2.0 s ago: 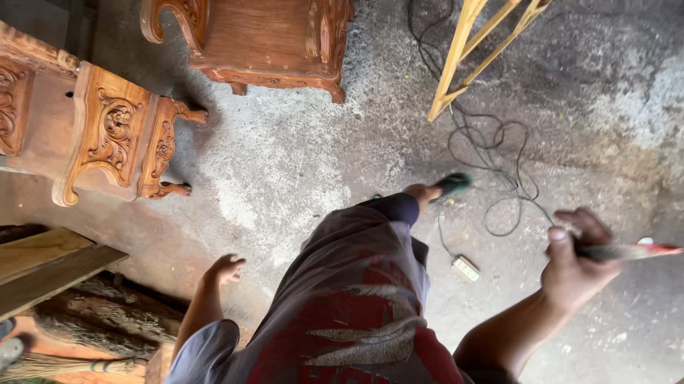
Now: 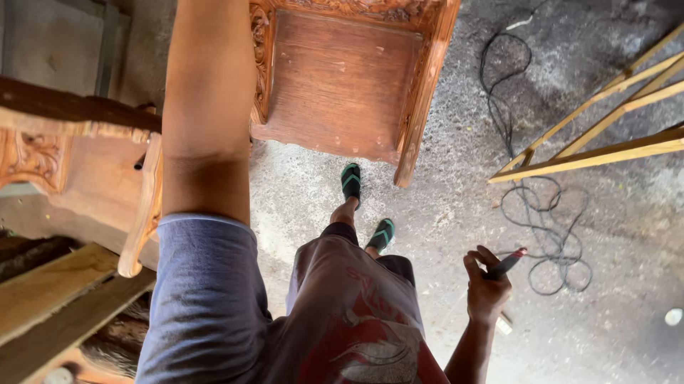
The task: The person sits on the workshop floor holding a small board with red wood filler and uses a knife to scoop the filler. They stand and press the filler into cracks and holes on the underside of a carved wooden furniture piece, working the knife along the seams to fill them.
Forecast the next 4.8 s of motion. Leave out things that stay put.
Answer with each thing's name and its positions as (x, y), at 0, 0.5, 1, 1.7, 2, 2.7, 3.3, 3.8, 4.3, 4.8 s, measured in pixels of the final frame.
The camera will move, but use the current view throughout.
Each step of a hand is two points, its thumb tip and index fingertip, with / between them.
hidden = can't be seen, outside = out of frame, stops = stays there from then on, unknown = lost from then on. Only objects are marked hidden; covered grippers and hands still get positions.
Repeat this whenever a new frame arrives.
carved wooden armchair: (344, 69) hidden hidden (280, 219) (279, 256) (305, 292) (311, 301) (317, 295) (315, 302) (308, 293)
knife with red-stained tip: (504, 265) (553, 166) (537, 235) (453, 318) (414, 337) (449, 367) (427, 366) (443, 368) (421, 347) (436, 347)
right hand: (469, 257)/(479, 247) (498, 165)/(512, 151) (498, 233)/(502, 221) (452, 312)/(432, 298) (414, 327)/(390, 331) (440, 367)/(431, 356) (422, 377)/(415, 365) (433, 373)/(427, 362) (407, 354)/(406, 338) (422, 354)/(419, 338)

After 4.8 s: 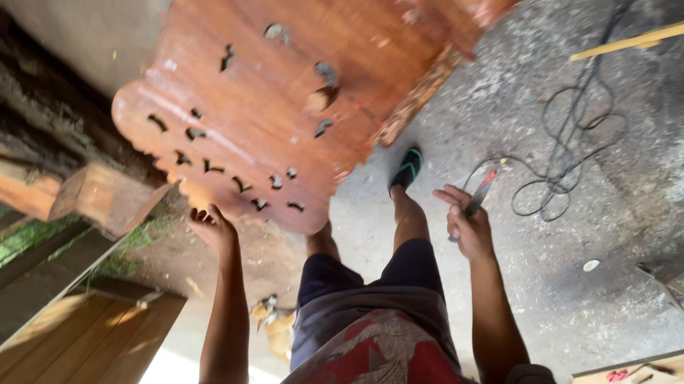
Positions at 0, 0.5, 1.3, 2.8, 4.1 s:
carved wooden armchair: (294, 91) (336, 128) stops
knife with red-stained tip: (476, 201) (677, 150) outside outside outside
small wooden board with red filler: outside outside outside outside (400, 11)
left hand: (216, 198)/(195, 201) (548, 184)/(549, 172) outside outside outside
right hand: (453, 204)/(447, 188) (650, 149)/(635, 138) outside outside outside

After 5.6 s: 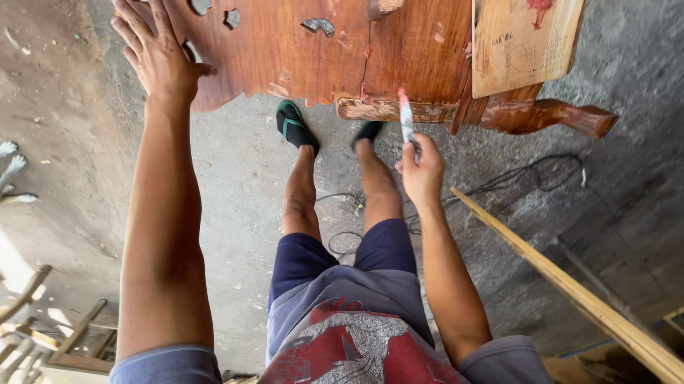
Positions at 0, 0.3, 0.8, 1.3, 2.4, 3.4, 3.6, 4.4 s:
knife with red-stained tip: (407, 125) (378, 113) (371, 102) (364, 96) (365, 95) (364, 94) (370, 98) (367, 101)
left hand: (218, 68)/outside (227, 79)/outside (222, 79)/outside stops
right hand: (406, 144)/(408, 136) (382, 129)/(386, 118) (373, 119)/(378, 106) (363, 119)/(368, 108) (363, 115)/(368, 104) (366, 115)/(368, 105) (370, 122)/(375, 112) (371, 123)/(373, 112)

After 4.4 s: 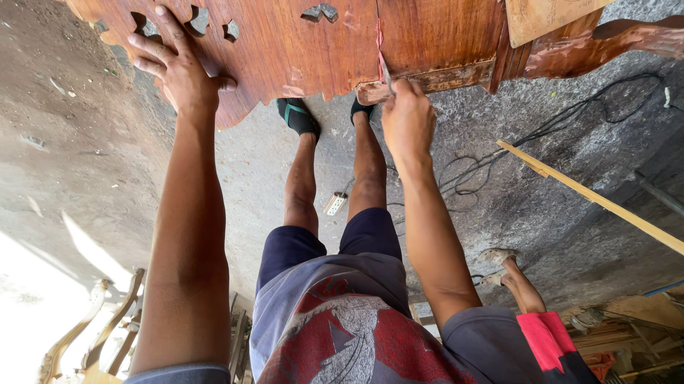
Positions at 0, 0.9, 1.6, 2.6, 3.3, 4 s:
knife with red-stained tip: (386, 73) (379, 71) (397, 69) (387, 77) (395, 74) (405, 72)
left hand: (234, 86)/outside (234, 88)/(152, 5) (234, 89)/(159, 5) (235, 87)/(158, 6) (235, 87)/(162, 19) (237, 85)/(170, 20)
right hand: (394, 96)/(394, 84) (383, 96)/(389, 86) (402, 94)/(405, 84) (388, 97)/(392, 86) (405, 98)/(404, 90) (412, 99)/(411, 80)

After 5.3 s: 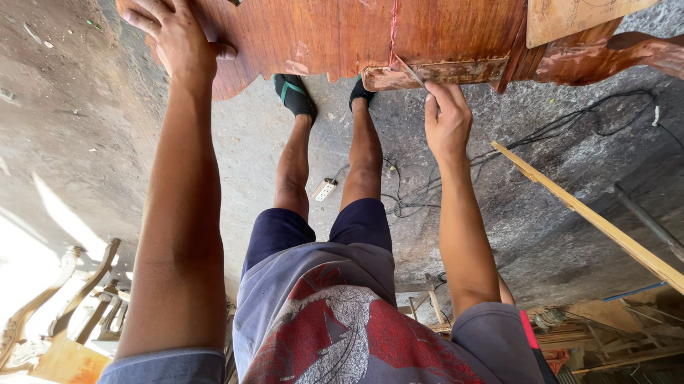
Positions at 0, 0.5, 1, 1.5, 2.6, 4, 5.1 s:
knife with red-stained tip: (415, 77) (446, 72) outside outside (397, 68) (407, 65) (405, 74)
left hand: (232, 59)/outside (225, 51)/outside (231, 49)/outside (233, 55)/outside (256, 43)/outside (256, 46)/outside (258, 41)/outside
right hand: (431, 95)/(429, 83) (451, 92)/(457, 76) outside outside (399, 89)/(403, 79) (408, 89)/(410, 81) (409, 102)/(409, 78)

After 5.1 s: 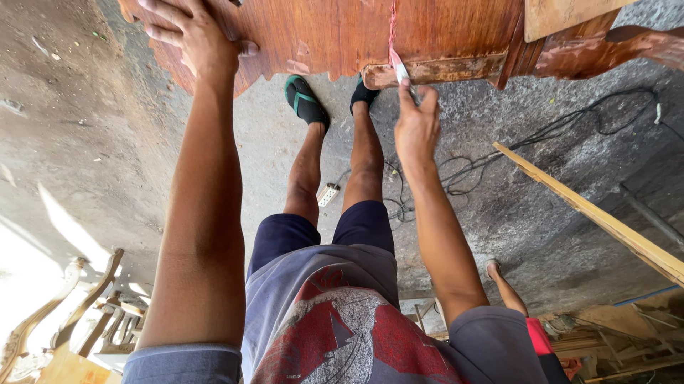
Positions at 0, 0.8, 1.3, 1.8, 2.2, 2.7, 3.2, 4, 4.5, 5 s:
knife with red-stained tip: (402, 75) (409, 67) (408, 65) (407, 71) (409, 74) (411, 81) (504, 54) outside (448, 44) (405, 36)
left hand: (257, 46)/outside (254, 53)/outside (251, 52)/outside (251, 53)/outside (252, 50)/outside (253, 57)/outside (244, 55)/outside (236, 68)/outside (246, 66)/outside (260, 56)/outside
right hand: (407, 102)/(406, 78) (415, 91)/(413, 72) (417, 89)/(414, 71) (415, 90)/(410, 69) (418, 96)/(417, 79) (419, 98)/(411, 81) (505, 78)/(512, 58) outside (459, 58)/(457, 47) (414, 64)/(413, 43)

